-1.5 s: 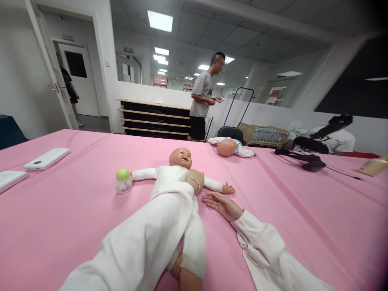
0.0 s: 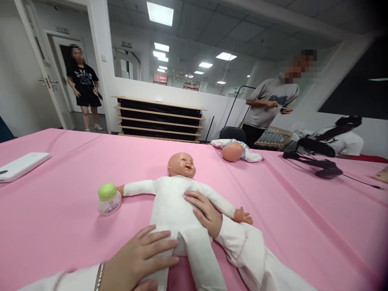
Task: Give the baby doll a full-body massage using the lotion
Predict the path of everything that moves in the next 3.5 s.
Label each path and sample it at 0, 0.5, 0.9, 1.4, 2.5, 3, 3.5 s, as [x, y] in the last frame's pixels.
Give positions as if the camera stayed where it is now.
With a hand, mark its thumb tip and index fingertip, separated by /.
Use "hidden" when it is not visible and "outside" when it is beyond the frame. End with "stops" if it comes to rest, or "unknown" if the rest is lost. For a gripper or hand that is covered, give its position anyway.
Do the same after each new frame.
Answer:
baby doll with white cloth body: [178, 212] [178, 199] [171, 207] [168, 207] [172, 203] [285, 217] [285, 217]
left hand: [158, 279]/[178, 255] [151, 225]/[159, 208] [156, 247]/[165, 235] [149, 223]/[155, 210] [147, 230]/[154, 212] [150, 247]/[163, 238] [154, 255]/[166, 259]
right hand: [194, 210]/[185, 201] [204, 187]/[201, 184] [191, 200]/[194, 196] [194, 199]/[193, 198] [196, 194]/[200, 198] unknown

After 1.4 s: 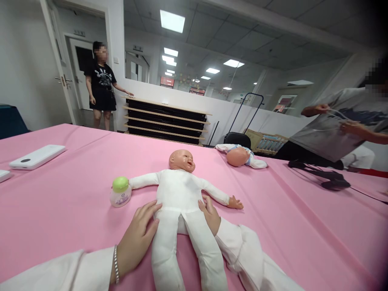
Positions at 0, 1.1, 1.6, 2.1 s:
baby doll with white cloth body: [180, 200] [182, 198] [291, 215] [291, 215]
left hand: [158, 217]/[162, 205] [157, 222]/[163, 207] [159, 238]/[172, 231] [162, 246]/[173, 251]

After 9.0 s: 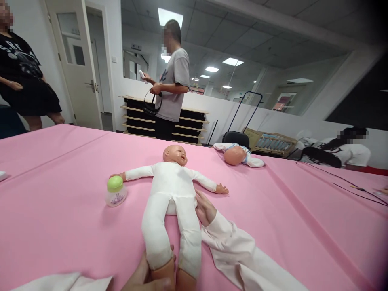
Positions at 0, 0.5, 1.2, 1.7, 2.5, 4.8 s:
right hand: [193, 194]/[188, 187] [191, 197]/[190, 193] [188, 199]/[188, 198] [191, 197]/[190, 197] [151, 182]/[136, 185] [151, 184]/[139, 185]

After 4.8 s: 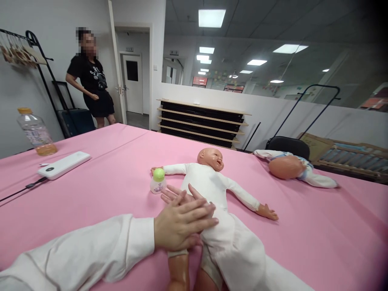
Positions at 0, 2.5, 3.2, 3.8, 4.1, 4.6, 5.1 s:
left hand: [203, 238]/[216, 217] [258, 286]/[277, 242] [229, 227]/[235, 222] [221, 149]/[220, 148] [204, 150]/[207, 147] stops
right hand: [187, 184]/[176, 182] [212, 196]/[208, 193] [220, 195]/[211, 194] [218, 150]/[214, 152] [206, 152]/[205, 147] [211, 151]/[207, 148] [212, 152]/[208, 148]

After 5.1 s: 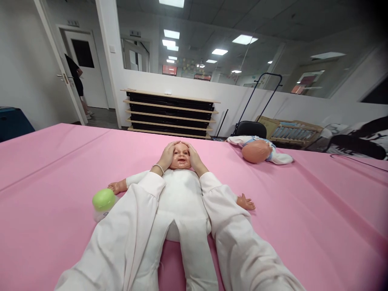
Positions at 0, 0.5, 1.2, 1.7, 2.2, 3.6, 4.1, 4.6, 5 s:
left hand: [175, 146]/[181, 142] [176, 147]/[182, 143] [170, 152]/[173, 147] [187, 168]/[177, 147] [180, 162]/[176, 149] [183, 162]/[175, 147] [185, 165]/[179, 148] [168, 162]/[173, 154] [159, 198]/[169, 188]
right hand: [187, 148]/[181, 143] [187, 148]/[182, 144] [192, 151]/[183, 151] [185, 168]/[194, 152] [192, 161]/[191, 152] [189, 163]/[191, 153] [188, 165]/[192, 153] [197, 160]/[193, 155] [197, 162]/[197, 157]

